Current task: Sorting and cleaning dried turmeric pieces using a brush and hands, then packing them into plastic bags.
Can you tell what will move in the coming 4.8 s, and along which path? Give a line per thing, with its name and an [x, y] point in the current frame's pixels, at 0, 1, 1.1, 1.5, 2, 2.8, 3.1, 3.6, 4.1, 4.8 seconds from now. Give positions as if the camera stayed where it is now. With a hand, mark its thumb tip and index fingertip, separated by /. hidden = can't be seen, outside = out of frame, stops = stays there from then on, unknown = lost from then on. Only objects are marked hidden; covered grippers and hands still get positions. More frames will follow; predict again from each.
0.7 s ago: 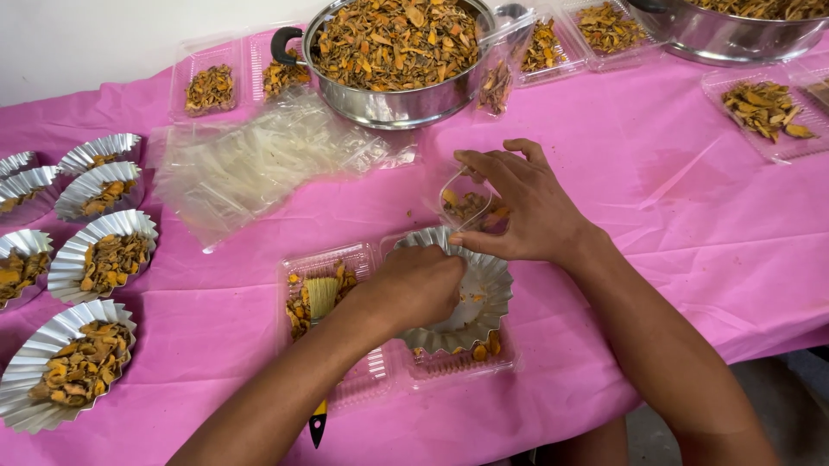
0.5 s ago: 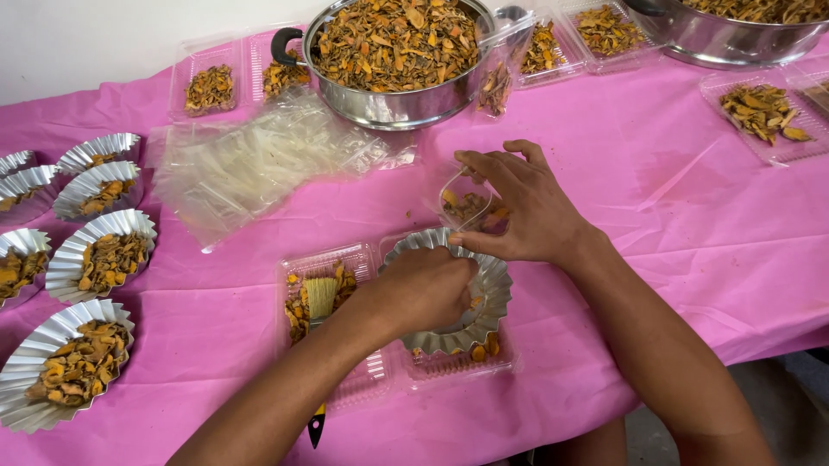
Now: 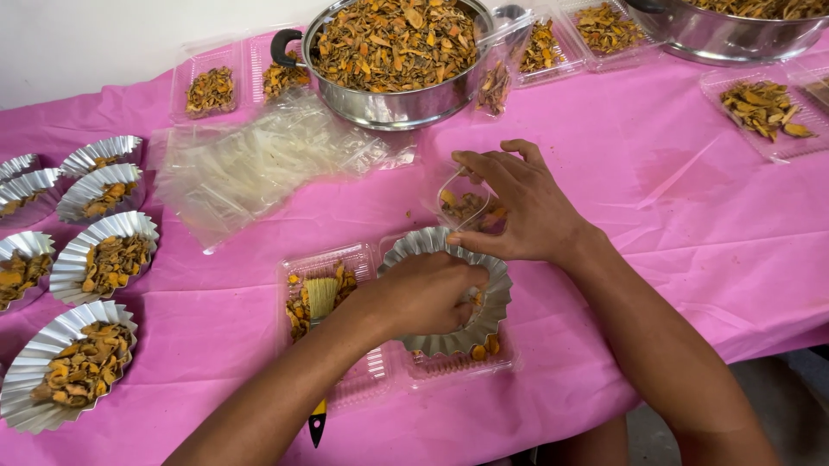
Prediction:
clear zip bag of dried turmeric: [469, 206] [471, 202] [470, 203] [515, 188] [536, 193] [451, 256] [466, 321] outside outside outside
left hand: [461, 312]/[463, 305] [405, 248]/[408, 242] [412, 211]/[412, 208] [410, 160]/[427, 155] [419, 274]/[420, 276] [399, 316]/[419, 311] [398, 347]/[424, 340] [388, 452]/[412, 448] [405, 433]/[411, 448] [429, 446]/[425, 441]
right hand: [448, 240]/[454, 155] [455, 235]/[461, 153] [453, 237]/[460, 154] [523, 177]/[526, 103] [521, 145]/[582, 76] [505, 280]/[500, 280] [518, 319]/[491, 223] [456, 382]/[461, 365] [477, 394]/[475, 384] [465, 420]/[459, 399]

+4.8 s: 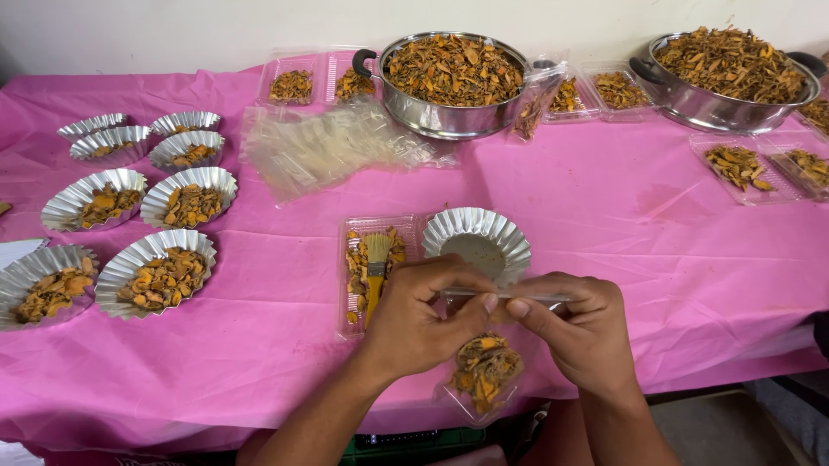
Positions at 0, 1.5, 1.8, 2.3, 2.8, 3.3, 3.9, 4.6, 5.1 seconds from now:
clear zip bag of dried turmeric: [487, 359] [475, 339] [491, 329] [566, 265] [580, 254] [532, 272] [530, 317] [606, 287] [569, 289]
left hand: [496, 298]/[493, 297] [488, 298]/[476, 303] [483, 260]/[489, 263] [433, 301]/[438, 279] [427, 344]/[437, 338] [419, 350]/[424, 338] [477, 350]/[499, 346] [469, 374]/[481, 378] [479, 370]/[494, 361]
right hand: [512, 305]/[510, 290] [516, 301]/[506, 294] [524, 335]/[499, 269] [599, 281]/[617, 237] [608, 260]/[639, 192] [581, 245]/[590, 208] [606, 336]/[503, 239] [691, 310]/[630, 233] [662, 294]/[555, 220]

